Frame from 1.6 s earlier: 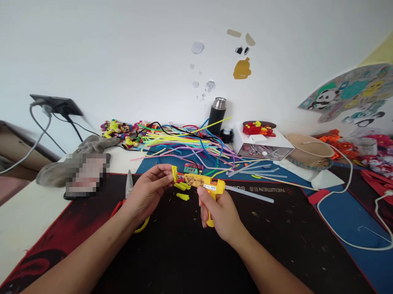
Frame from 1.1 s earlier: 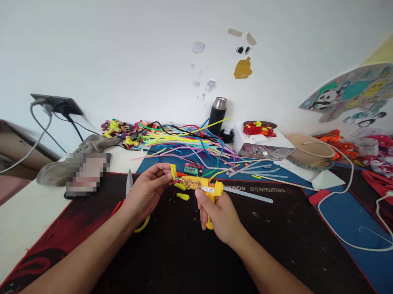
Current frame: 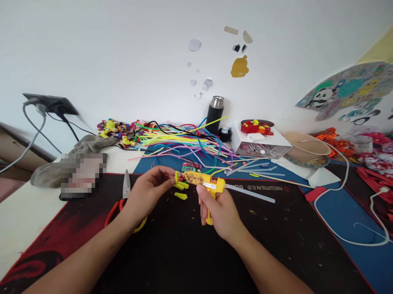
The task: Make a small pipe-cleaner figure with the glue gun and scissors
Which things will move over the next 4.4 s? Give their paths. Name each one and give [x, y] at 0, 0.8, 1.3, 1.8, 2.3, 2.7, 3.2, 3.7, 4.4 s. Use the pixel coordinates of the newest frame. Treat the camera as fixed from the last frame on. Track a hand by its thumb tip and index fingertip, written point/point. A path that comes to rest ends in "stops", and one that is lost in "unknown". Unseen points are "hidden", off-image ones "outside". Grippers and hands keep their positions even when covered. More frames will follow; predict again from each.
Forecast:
yellow hot glue gun: [208, 185] [209, 184] [208, 184] [206, 184] [211, 179] [217, 174] [221, 180] [220, 196] [244, 183]
folded yellow pipe-cleaner piece: [176, 176] [176, 175] [176, 175] [165, 168] [177, 180] [172, 174] [169, 173] stops
left hand: [181, 179]/[175, 174] [180, 177]/[174, 174] [178, 177]/[173, 173] [168, 169]/[164, 163] [179, 182]/[181, 172] [174, 175]/[172, 168] [169, 176]/[168, 167] stops
right hand: [196, 184]/[200, 205] [196, 183]/[201, 205] [196, 183]/[200, 205] [193, 183]/[195, 202] [204, 177]/[195, 192] [216, 169]/[203, 182] [217, 172]/[204, 180] [216, 206]/[215, 205] [240, 185]/[237, 194]

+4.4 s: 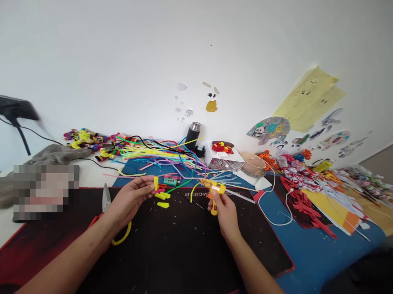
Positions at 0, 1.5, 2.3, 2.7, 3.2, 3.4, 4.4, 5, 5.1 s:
yellow hot glue gun: [214, 188] [219, 202] stops
folded yellow pipe-cleaner piece: [156, 183] [154, 181] [157, 183] [158, 184] [163, 186] [165, 187] [167, 189] stops
folded yellow pipe-cleaner piece: [163, 205] [163, 204] [158, 207] [156, 208] [169, 187] stops
left hand: [159, 185]/[155, 179] [157, 184]/[153, 177] [160, 184]/[156, 179] [161, 184]/[157, 180] [167, 187]/[163, 182] [170, 189]/[165, 184] [172, 191]/[168, 190] stops
right hand: [212, 190]/[209, 198] [165, 208]/[164, 205] [161, 211]/[159, 210] [162, 211]/[161, 210] [170, 188]/[171, 193] stops

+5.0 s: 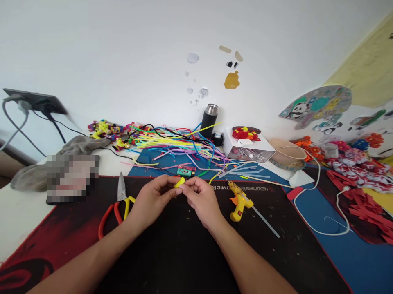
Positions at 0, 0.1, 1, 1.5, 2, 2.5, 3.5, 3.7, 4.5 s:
left hand: [184, 188]/[183, 183] [184, 187]/[182, 183] [182, 190]/[181, 191] [182, 190]/[179, 191] [188, 198]/[185, 185] [187, 190]/[185, 186] [180, 182]/[175, 184] [180, 183]/[177, 185] [179, 182]/[182, 182]
right hand: [179, 183]/[183, 189] [180, 182]/[183, 189] [181, 183]/[180, 185] [181, 182]/[184, 189] [186, 179]/[188, 186] [187, 179]/[188, 186] [194, 173]/[185, 178] [187, 178]/[181, 184] [185, 178]/[186, 191]

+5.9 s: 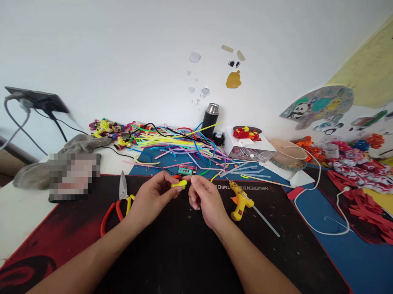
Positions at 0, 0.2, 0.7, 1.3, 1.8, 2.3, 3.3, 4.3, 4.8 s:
folded yellow pipe-cleaner piece: [179, 185] [180, 185] [180, 184] [170, 176] [180, 185] stops
folded yellow pipe-cleaner piece: [181, 185] [180, 185] [181, 184] [171, 176] [181, 185] stops
left hand: [185, 187]/[177, 186] [185, 187]/[177, 186] [182, 187]/[178, 187] [176, 179]/[170, 180] [187, 187]/[178, 187] [186, 187]/[179, 188] [183, 182]/[177, 187] [184, 182]/[177, 190] [188, 188]/[181, 190]
right hand: [192, 175]/[184, 181] [183, 183]/[180, 184] [181, 185]/[174, 186] [176, 189]/[170, 187] [182, 183]/[177, 184] [181, 184]/[179, 186] [181, 186]/[181, 181] [182, 185]/[181, 185] [184, 183]/[183, 187]

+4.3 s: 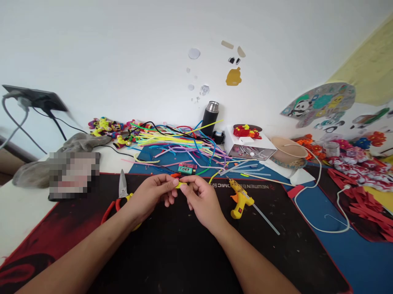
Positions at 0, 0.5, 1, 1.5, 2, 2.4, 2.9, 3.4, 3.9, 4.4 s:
folded yellow pipe-cleaner piece: [179, 185] [179, 184] [182, 182] [180, 185] [175, 178] [178, 183] [178, 185] [180, 188] [183, 201] [181, 200]
folded yellow pipe-cleaner piece: [180, 185] [180, 184] [182, 182] [181, 185] [176, 179] [178, 183] [178, 185] [180, 188] [183, 201] [181, 200]
left hand: [184, 180]/[176, 189] [188, 186]/[181, 188] [186, 182]/[178, 188] [183, 182]/[184, 181] [175, 172]/[174, 178] [179, 177]/[177, 183] [180, 178]/[178, 184] [182, 178]/[177, 186] [183, 201]/[185, 204] [184, 190]/[185, 192]
right hand: [182, 183]/[180, 183] [183, 181]/[182, 185] [182, 182]/[180, 184] [183, 180]/[183, 189] [184, 179]/[181, 187] [181, 182]/[183, 191] [181, 181]/[183, 193] [197, 170]/[186, 184] [189, 175]/[186, 190] [247, 198]/[245, 214]

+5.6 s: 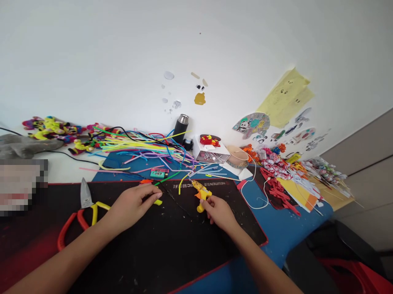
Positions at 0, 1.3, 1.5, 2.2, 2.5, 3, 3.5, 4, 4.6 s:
yellow hot glue gun: [203, 194] [181, 192] [186, 186] [174, 172] [173, 174] [173, 176] [172, 177] stops
left hand: [161, 193]/[161, 199] [177, 219]/[184, 201] [175, 215]/[185, 198] [158, 184]/[157, 185] [144, 166]/[140, 171] [150, 170]/[144, 174] [150, 171]/[143, 176] stops
right hand: [201, 200]/[205, 209] [180, 202]/[185, 210] [181, 197]/[186, 206] [164, 180]/[161, 181] [168, 174]/[159, 185] [170, 176]/[159, 190] [167, 178]/[156, 192] stops

